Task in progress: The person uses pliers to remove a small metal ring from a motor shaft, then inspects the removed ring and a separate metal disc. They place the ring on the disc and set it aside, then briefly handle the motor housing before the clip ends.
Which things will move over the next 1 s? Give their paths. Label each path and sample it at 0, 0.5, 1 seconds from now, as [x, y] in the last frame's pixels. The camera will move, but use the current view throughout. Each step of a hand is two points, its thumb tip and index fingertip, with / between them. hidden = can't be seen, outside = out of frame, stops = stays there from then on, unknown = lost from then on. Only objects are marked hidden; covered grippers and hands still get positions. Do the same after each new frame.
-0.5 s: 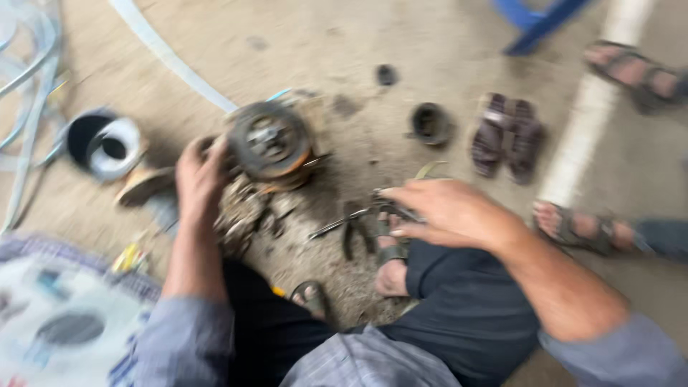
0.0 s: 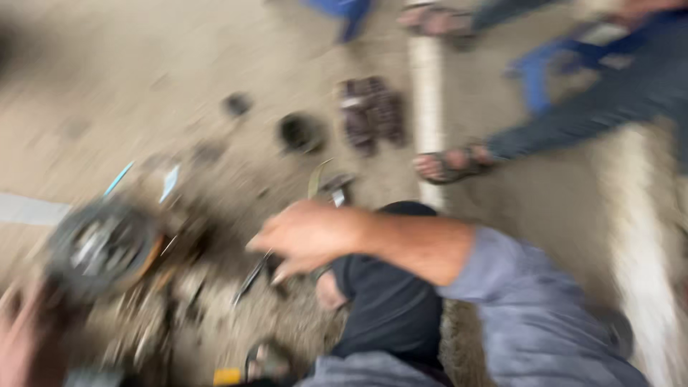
small metal pliers: [275, 261] [291, 243] [268, 244]
left hand: [60, 259]/[37, 263] [50, 277]/[51, 295] [60, 266]/[67, 263]
right hand: [283, 281]/[256, 246] [305, 266]/[274, 229] [301, 266]/[261, 229]

